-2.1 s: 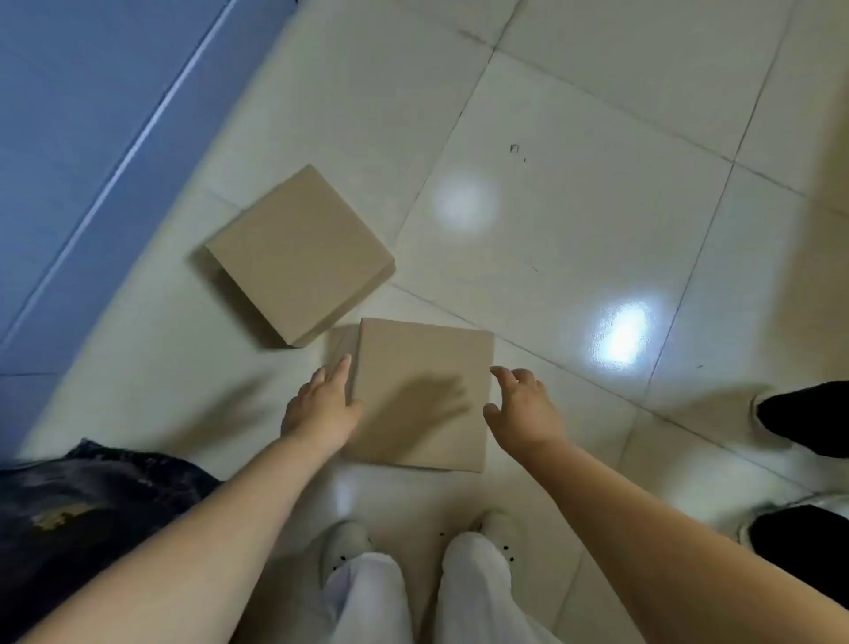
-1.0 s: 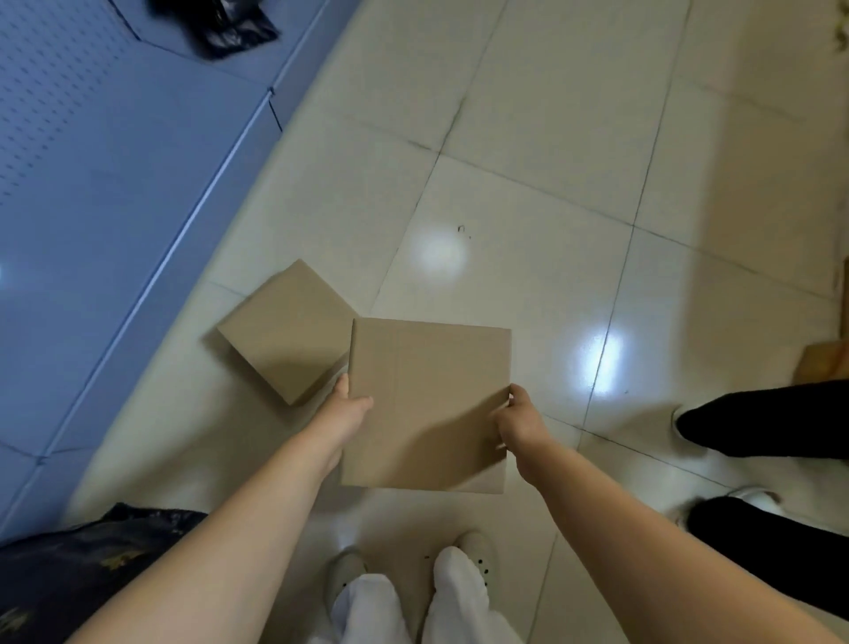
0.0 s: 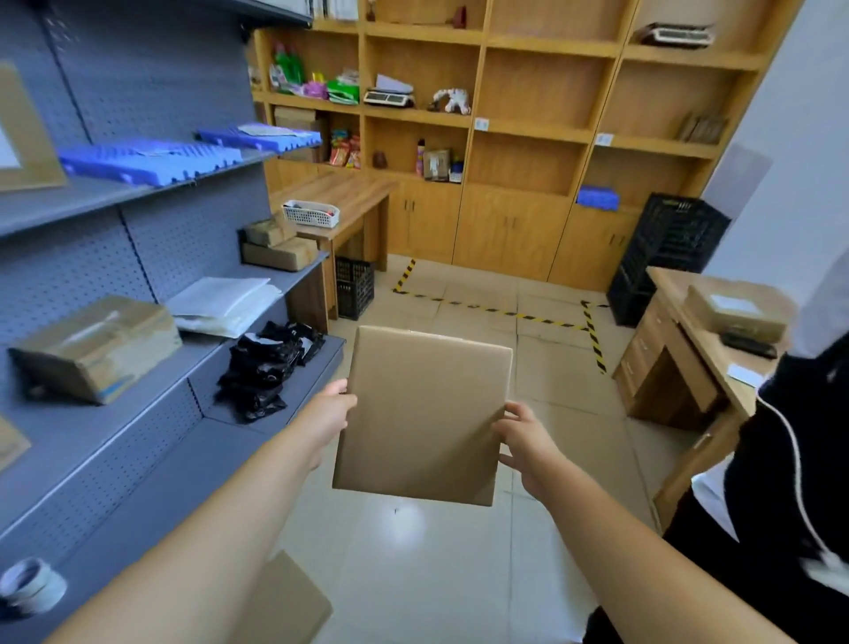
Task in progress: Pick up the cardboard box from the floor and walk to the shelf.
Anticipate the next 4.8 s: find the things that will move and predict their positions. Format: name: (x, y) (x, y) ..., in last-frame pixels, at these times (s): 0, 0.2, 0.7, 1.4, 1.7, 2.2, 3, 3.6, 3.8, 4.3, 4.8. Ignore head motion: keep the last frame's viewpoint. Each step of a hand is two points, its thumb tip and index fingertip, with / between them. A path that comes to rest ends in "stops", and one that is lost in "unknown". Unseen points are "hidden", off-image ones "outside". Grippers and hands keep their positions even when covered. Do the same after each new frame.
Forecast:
flat cardboard box labeled 菏泽: (424, 416) (436, 382) (442, 348) (412, 314) (420, 288) (444, 262) (420, 203) (471, 188) (489, 178) (481, 164) (476, 155)
left hand: (352, 396)/(347, 379) (346, 364)/(352, 358) (337, 312)/(360, 331) (317, 344)/(303, 294) (328, 361)/(306, 286) (359, 314)/(342, 258) (367, 229)/(359, 201) (430, 203)/(424, 184) (452, 193)/(444, 176) (451, 176)/(447, 163) (450, 165)/(446, 153)
right hand: (497, 432)/(491, 406) (518, 387)/(513, 382) (547, 347)/(522, 346) (496, 351)/(489, 342) (498, 341)/(496, 304) (516, 325)/(515, 282) (463, 244)/(460, 222) (500, 218)/(498, 206) (517, 203)/(516, 193) (504, 183)/(502, 177) (494, 173)/(498, 167)

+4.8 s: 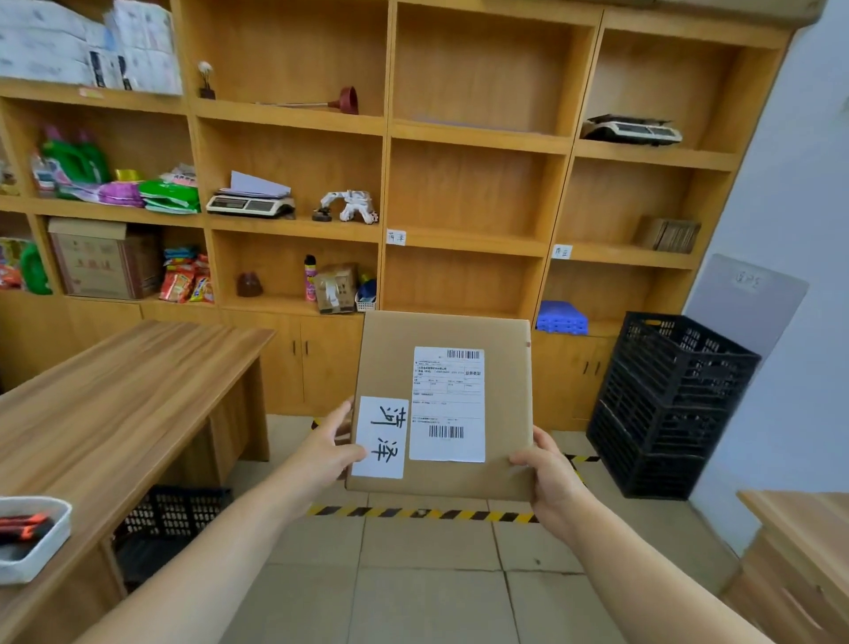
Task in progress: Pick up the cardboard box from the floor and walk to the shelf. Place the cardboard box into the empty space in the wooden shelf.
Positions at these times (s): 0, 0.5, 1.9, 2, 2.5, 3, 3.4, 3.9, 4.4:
flat cardboard box labeled 菏泽: (443, 405) (455, 321) (424, 244) (427, 238) (426, 212) (416, 197) (410, 204) (410, 213) (411, 213)
left hand: (367, 449)/(348, 396) (416, 349)/(399, 316) (406, 257)/(393, 242) (410, 250)/(396, 234) (409, 230)/(401, 216) (398, 212)/(392, 196) (398, 213)/(397, 202) stops
right hand: (511, 461)/(511, 424) (494, 346)/(497, 330) (444, 264)/(453, 247) (446, 258)/(456, 242) (442, 234)/(450, 217) (431, 217)/(440, 202) (428, 216)/(430, 206) stops

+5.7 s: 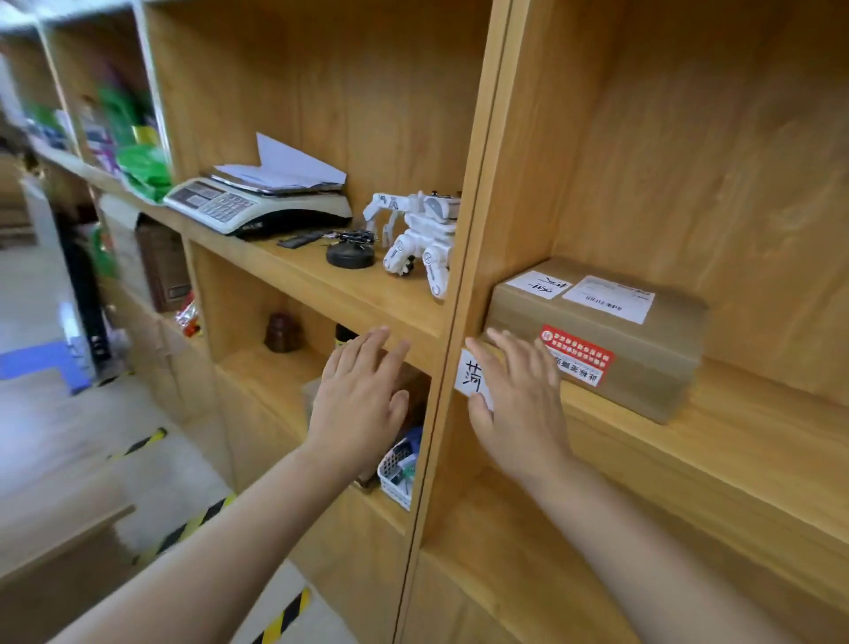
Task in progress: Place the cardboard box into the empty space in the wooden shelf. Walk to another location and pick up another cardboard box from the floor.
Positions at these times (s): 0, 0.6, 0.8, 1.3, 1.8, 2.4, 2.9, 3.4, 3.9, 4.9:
left hand: (406, 390)/(404, 340) (27, 604)/(5, 523) outside unknown
right hand: (478, 392)/(472, 343) (160, 530)/(134, 464) outside unknown

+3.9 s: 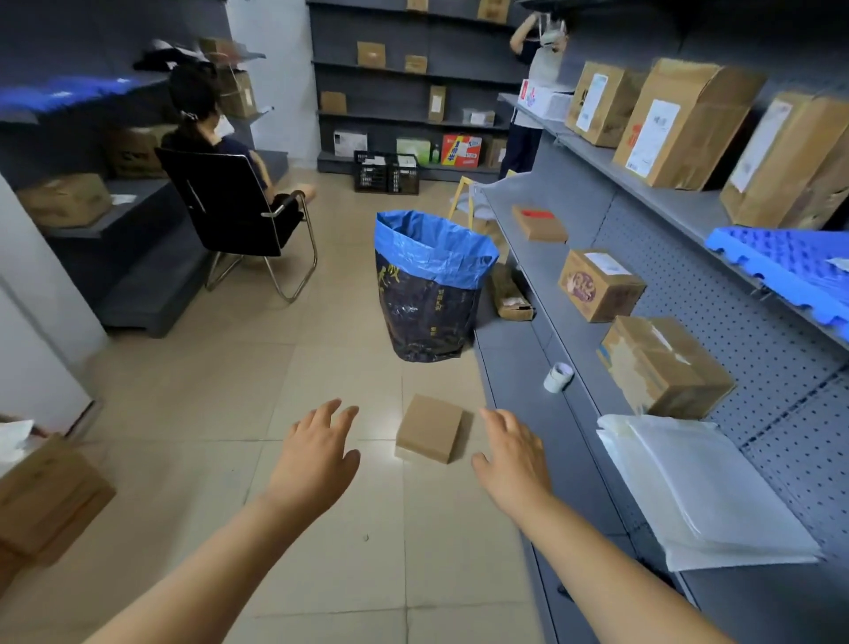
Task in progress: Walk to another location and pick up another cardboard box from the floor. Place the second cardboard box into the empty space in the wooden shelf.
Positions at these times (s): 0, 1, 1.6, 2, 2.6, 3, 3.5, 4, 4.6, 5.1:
flat cardboard box labeled 枣庄: (430, 428) (430, 428) (430, 428) (430, 428) (427, 429) (427, 431) (430, 395) (442, 327) (470, 294) (497, 284)
left hand: (356, 444)/(355, 400) (396, 300)/(402, 287) (417, 318)/(418, 313) (407, 362)/(408, 359) (407, 409)/(404, 405) (411, 409)/(410, 410) (412, 370)/(412, 370) (419, 300)/(420, 302) (444, 258)/(444, 264) (469, 245)/(477, 240)
right hand: (480, 448)/(482, 403) (458, 320)/(469, 308) (466, 328)/(472, 324) (452, 372)/(458, 370) (445, 421)/(451, 423) (440, 416)/(447, 423) (449, 379)/(460, 387) (462, 312)/(463, 312) (491, 278)/(499, 281) (520, 266)/(523, 270)

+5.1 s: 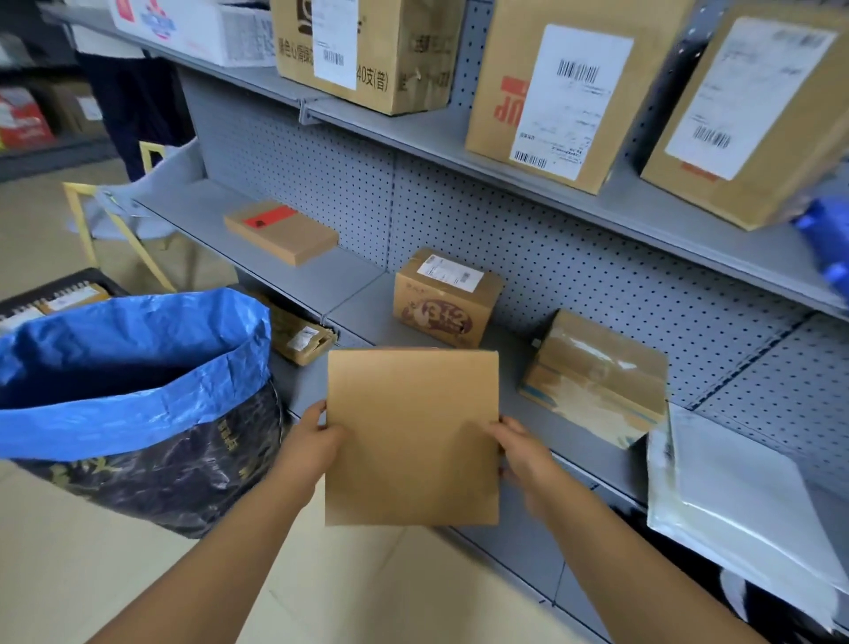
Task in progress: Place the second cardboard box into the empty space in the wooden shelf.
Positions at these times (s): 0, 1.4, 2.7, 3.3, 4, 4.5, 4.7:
flat cardboard box labeled 枣庄: (413, 437) (592, 454) (777, 407) (841, 360) hidden hidden hidden
left hand: (341, 432)/(335, 398) (354, 316)/(399, 374) (462, 502)/(502, 305) (451, 447)/(505, 252) outside unknown
right hand: (483, 422)/(479, 415) outside/(771, 550) outside outside unknown

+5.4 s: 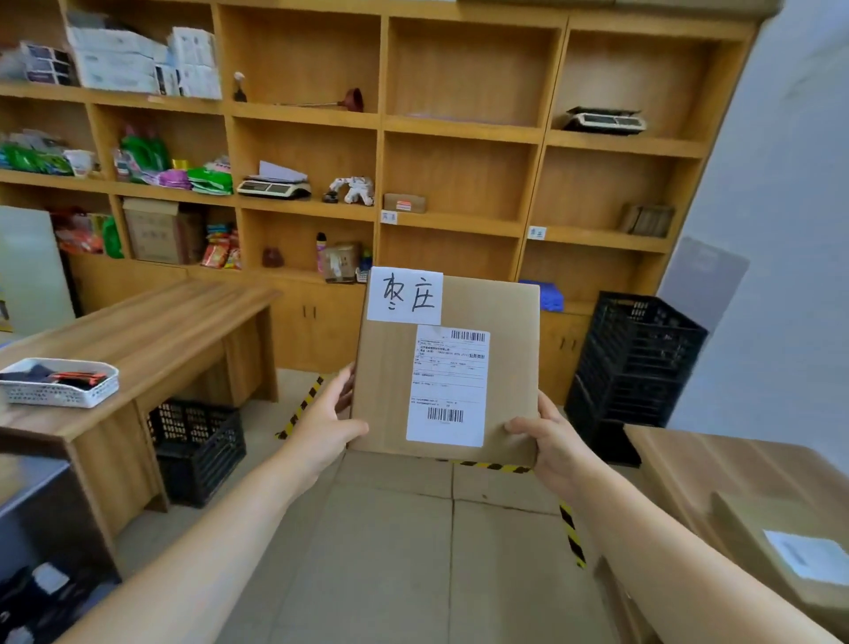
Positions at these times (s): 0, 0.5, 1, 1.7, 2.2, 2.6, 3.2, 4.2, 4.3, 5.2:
flat cardboard box labeled 枣庄: (447, 368) (463, 318) (520, 304) (545, 274) (541, 251) (554, 250) (566, 233) (557, 204) (556, 203) (552, 214)
left hand: (366, 426)/(355, 359) (403, 346)/(400, 305) (473, 323)/(469, 292) (511, 289)/(508, 267) (511, 262)/(514, 243) (527, 258)/(532, 245) (546, 244)/(549, 233) (545, 219)/(543, 205) stops
right hand: (503, 429)/(507, 385) (498, 365)/(511, 338) (549, 338)/(559, 322) (568, 294)/(586, 277) (559, 268)/(570, 253) (571, 264)/(577, 251) (583, 244)/(586, 233) (570, 215)/(573, 204) (570, 213)/(573, 203) (564, 212)/(564, 210)

